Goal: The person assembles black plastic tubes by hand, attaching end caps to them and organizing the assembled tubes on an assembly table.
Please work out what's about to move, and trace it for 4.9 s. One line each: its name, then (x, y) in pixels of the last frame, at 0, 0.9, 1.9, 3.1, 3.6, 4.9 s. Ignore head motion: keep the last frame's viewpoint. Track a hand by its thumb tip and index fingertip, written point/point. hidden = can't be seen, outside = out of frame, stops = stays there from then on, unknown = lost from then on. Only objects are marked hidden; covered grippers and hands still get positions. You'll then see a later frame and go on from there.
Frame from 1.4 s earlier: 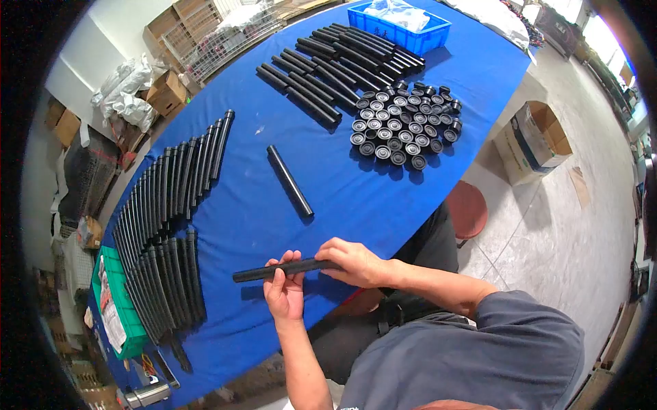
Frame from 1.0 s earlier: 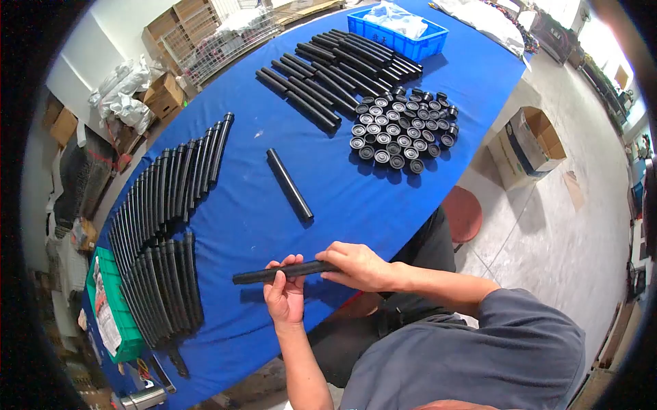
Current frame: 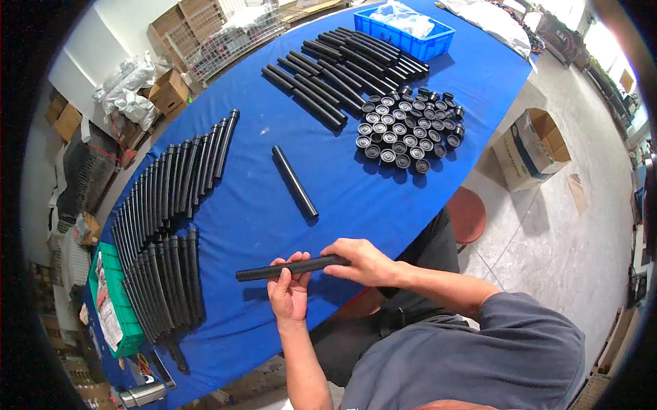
black plastic tube with end cap: (294, 268) (293, 268) (311, 255) (188, 166) hidden hidden
black plastic tube: (296, 181) (296, 181) (296, 181) (296, 181) (296, 181) (288, 251)
left hand: (284, 270)/(281, 259) (284, 270)/(282, 260) (303, 274)/(294, 256) (198, 169)/(189, 162) (256, 173)/(242, 164) (302, 259)/(293, 244)
right hand: (329, 273)/(325, 256) (327, 272)/(324, 256) (339, 230)/(330, 224) (345, 199)/(347, 193) (345, 199)/(347, 194) (364, 223)/(358, 199)

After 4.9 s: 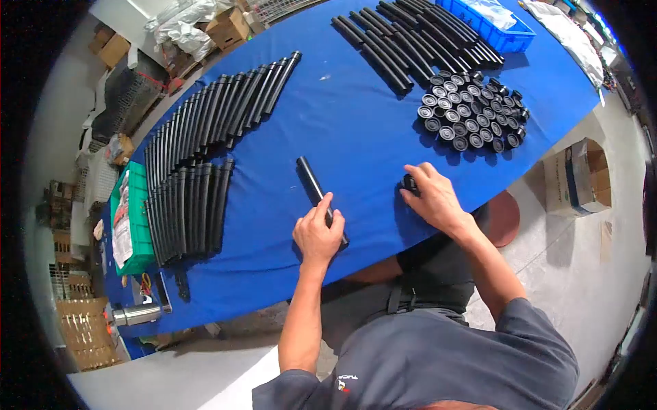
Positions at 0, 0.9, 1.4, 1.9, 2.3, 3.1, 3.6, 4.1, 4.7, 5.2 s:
black plastic tube: (322, 201) (320, 201) (312, 236) (314, 229) (313, 234) (305, 229) (307, 236) (317, 226) (279, 228) (276, 172)
round black end cap: (411, 183) (385, 148) (385, 148) (385, 148) (385, 148) (385, 148) (385, 148) (385, 148) (362, 137) (342, 128)
left hand: (335, 213)/(330, 196) (335, 211)/(331, 204) (308, 237)/(299, 231) (321, 235)/(306, 229) (322, 245)/(309, 232) (305, 243)/(291, 243) (316, 243)/(303, 233) (306, 241)/(292, 225) (295, 219)/(295, 206) (297, 158)/(296, 148)
right hand: (407, 194)/(408, 167) (328, 182)/(321, 176) (333, 240)/(301, 216) (338, 230)/(313, 214) (336, 233)/(314, 223) (333, 221)/(317, 214) (336, 227)/(308, 220) (334, 229)/(313, 221) (348, 164)/(351, 134) (340, 137)/(334, 124)

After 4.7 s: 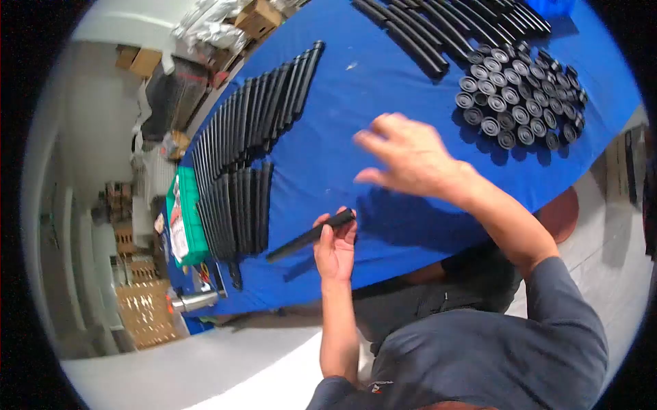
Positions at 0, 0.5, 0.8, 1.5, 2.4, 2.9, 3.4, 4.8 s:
black plastic tube: (311, 236) (303, 181) (310, 162) (316, 159) (324, 152) (324, 154) (320, 154) (331, 154)
round black end cap: (392, 136) (367, 129) (367, 134) (366, 139) (378, 136) (378, 138) (372, 138) (378, 142)
left hand: (324, 229)/(325, 215) (322, 167)/(321, 156) (330, 151)/(329, 140) (339, 151)/(340, 141) (326, 150)/(324, 144) (325, 152)/(324, 146) (326, 152)/(320, 144) (327, 153)/(328, 145)
right hand: (368, 178)/(369, 144) (365, 140)/(360, 124) (366, 145)/(364, 129) (365, 150)/(360, 133) (365, 148)/(366, 134) (365, 151)/(365, 138) (360, 150)/(357, 125) (365, 153)/(365, 137)

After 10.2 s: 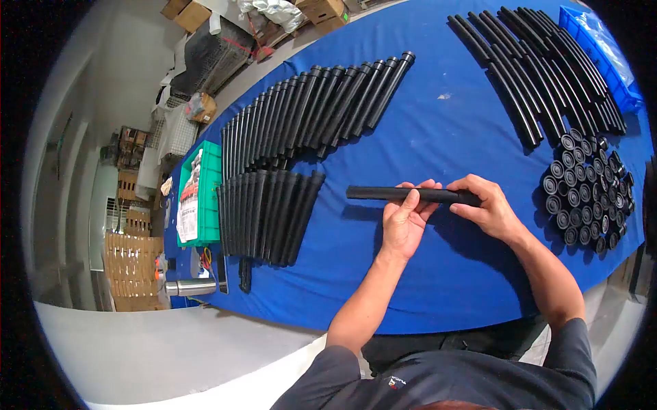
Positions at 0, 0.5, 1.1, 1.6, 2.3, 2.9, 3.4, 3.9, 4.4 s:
black plastic tube: (409, 194) (423, 180) (388, 223) (314, 221) (323, 226) (331, 216) stops
round black end cap: (469, 198) (481, 185) (436, 189) (329, 183) (333, 181) (342, 177) stops
pair of black plastic tubes: (515, 104) (515, 104) (515, 104) (515, 104) (515, 104) (515, 104) (516, 106) (487, 115) (412, 185)
left hand: (413, 193)/(412, 184) (434, 206)/(424, 196) (407, 222)/(401, 204) (324, 216)/(313, 205) (334, 205)/(320, 193) (505, 117)/(504, 92) (533, 120)/(528, 86) (506, 116)/(503, 110) (429, 191)/(433, 183)
right hand: (452, 207)/(450, 190) (462, 188)/(459, 180) (457, 198)/(455, 163) (454, 202)/(450, 173) (453, 221)/(451, 211) (448, 231)/(456, 227) (452, 228)/(458, 226) (452, 236)/(458, 230) (461, 212)/(473, 218)

